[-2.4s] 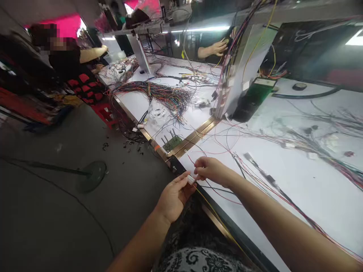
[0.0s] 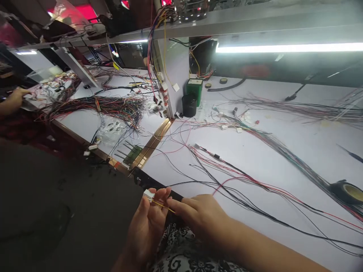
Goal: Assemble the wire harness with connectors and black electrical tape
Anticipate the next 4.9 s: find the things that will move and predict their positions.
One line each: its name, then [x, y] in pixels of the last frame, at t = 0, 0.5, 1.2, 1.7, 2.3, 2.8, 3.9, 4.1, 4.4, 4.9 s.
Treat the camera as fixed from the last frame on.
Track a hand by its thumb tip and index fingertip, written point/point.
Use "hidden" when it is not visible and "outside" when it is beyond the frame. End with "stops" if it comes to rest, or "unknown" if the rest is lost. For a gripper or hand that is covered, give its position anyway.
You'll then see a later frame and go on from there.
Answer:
wire harness with white connectors: [196, 184] [195, 200] [188, 211] [199, 205] [201, 199] [196, 190] [226, 169] [241, 172] [241, 185] [252, 197]
black electrical tape roll: [349, 193] [349, 193] [349, 193] [349, 193] [349, 193] [349, 193] [349, 193] [349, 193] [327, 184] [289, 160]
left hand: [149, 197]/[154, 193] [153, 211]/[160, 209] [150, 206]/[153, 197] [158, 201]/[161, 195] [163, 203]/[164, 198] [155, 193]/[166, 186] [191, 150]/[199, 148] [201, 149]/[206, 152] [199, 141]/[199, 140] [221, 143]/[223, 147]
right hand: [180, 216]/[168, 204] [186, 191]/[184, 191] [169, 190]/[162, 189] [181, 198]/[181, 201] [179, 202]/[180, 204] [166, 195]/[169, 201] [199, 155]/[198, 170] [207, 164]/[200, 176] [329, 181]/[320, 173] [328, 180]/[327, 172]

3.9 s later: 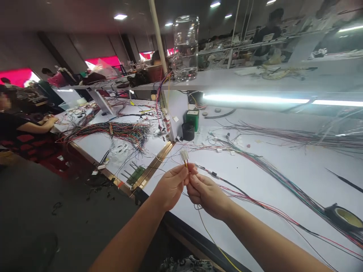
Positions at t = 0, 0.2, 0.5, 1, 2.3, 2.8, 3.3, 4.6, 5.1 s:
wire harness with white connectors: [213, 185] [224, 187] [227, 200] [235, 211] [213, 204] [194, 194] [203, 197] [216, 201] [218, 202]
black electrical tape roll: [345, 218] [345, 218] [322, 208] [274, 181] [201, 159] [158, 190] [147, 193] [195, 181] [189, 193]
left hand: [186, 169]/[193, 168] [193, 168]/[197, 171] [192, 162]/[193, 161] [209, 164]/[212, 168] [201, 170]/[201, 155] [159, 177]/[160, 170] [145, 177]/[152, 178] [150, 178]/[157, 173] [169, 183]/[180, 181]
right hand: [191, 173]/[192, 186] [197, 180]/[193, 191] [314, 203]/[306, 196] [295, 197]/[294, 190] [203, 167]/[201, 166] [163, 180]/[160, 181] [233, 206]/[226, 197] [191, 186]/[187, 176] [188, 193]/[185, 186]

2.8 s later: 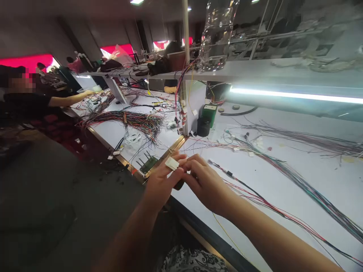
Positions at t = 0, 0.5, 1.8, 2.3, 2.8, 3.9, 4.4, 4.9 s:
wire harness with white connectors: [218, 190] [220, 194] [242, 201] [242, 202] [252, 204] [262, 211] [262, 219] [266, 214]
black electrical tape roll: [179, 181] [160, 183] [220, 178] [212, 188] [235, 188] [240, 178] [234, 193] [248, 198]
left hand: [181, 169]/[181, 161] [165, 167]/[170, 169] [172, 168]/[179, 165] [193, 176]/[202, 175] [191, 165]/[199, 166] [192, 161]/[198, 163] [216, 180]/[220, 177] [206, 167]/[209, 169]
right hand: [185, 172]/[181, 173] [248, 207]/[240, 197] [212, 181]/[208, 171] [206, 188]/[202, 180] [222, 183]/[214, 177] [229, 183]/[230, 173] [226, 197]/[218, 192] [229, 194]/[222, 193]

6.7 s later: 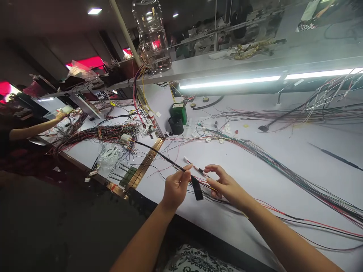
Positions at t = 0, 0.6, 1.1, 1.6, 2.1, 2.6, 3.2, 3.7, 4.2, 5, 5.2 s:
wire harness with white connectors: [218, 196] [221, 194] [225, 190] [233, 196] [239, 195] [248, 201] [257, 202] [254, 202] [246, 198] stops
black electrical tape roll: [197, 189] [213, 178] [206, 187] [219, 175] [225, 185] [229, 181] [226, 186] [232, 180] [222, 187] [240, 183] [239, 182]
left hand: [189, 173]/[192, 167] [182, 171]/[190, 166] [201, 168]/[205, 165] [202, 170]/[209, 165] [195, 160]/[200, 159] [221, 170]/[225, 178] [231, 167]/[234, 169] [230, 174]/[238, 175] [236, 163]/[237, 161] [229, 173]/[230, 177] [231, 174]/[230, 179]
right hand: [207, 181]/[204, 170] [218, 182]/[212, 174] [218, 182]/[211, 169] [220, 178]/[216, 170] [231, 185]/[223, 176] [234, 185]/[228, 176] [239, 187]/[232, 169] [232, 183]/[226, 174] [236, 195]/[227, 186] [240, 186]/[235, 178] [244, 188]/[235, 178]

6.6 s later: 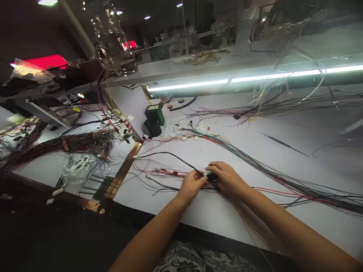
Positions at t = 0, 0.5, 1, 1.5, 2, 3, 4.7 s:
wire harness with white connectors: [218, 187] [213, 190] [215, 193] [215, 196] [210, 190] [198, 191] [192, 199]
black electrical tape roll: [212, 178] [212, 181] [208, 190] [219, 153] stops
left hand: [208, 175]/[204, 175] [209, 182]/[206, 181] [207, 181]/[205, 181] [202, 194]/[204, 195] [198, 190]/[194, 189] [169, 171]/[163, 168] [146, 170]/[154, 172]
right hand: [217, 179]/[206, 171] [210, 182]/[208, 184] [205, 198]/[202, 203] [203, 179]/[199, 172] [205, 175]/[202, 168] [216, 168]/[214, 161] unknown

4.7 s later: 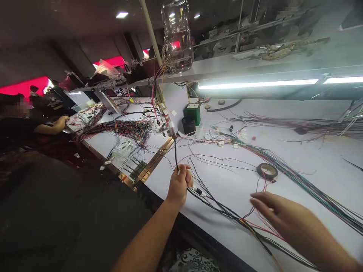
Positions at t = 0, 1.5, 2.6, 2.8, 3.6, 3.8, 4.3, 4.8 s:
wire harness with white connectors: [230, 213] [235, 224] [239, 218] [237, 218] [238, 217] [237, 216] [237, 218] [241, 222]
left hand: [183, 165]/[188, 169] [220, 233]/[212, 217] [236, 236]/[239, 219] [230, 223]/[234, 214] [221, 194]/[224, 192] [240, 210]/[242, 199] [182, 159]/[176, 154] [233, 225]/[238, 216]

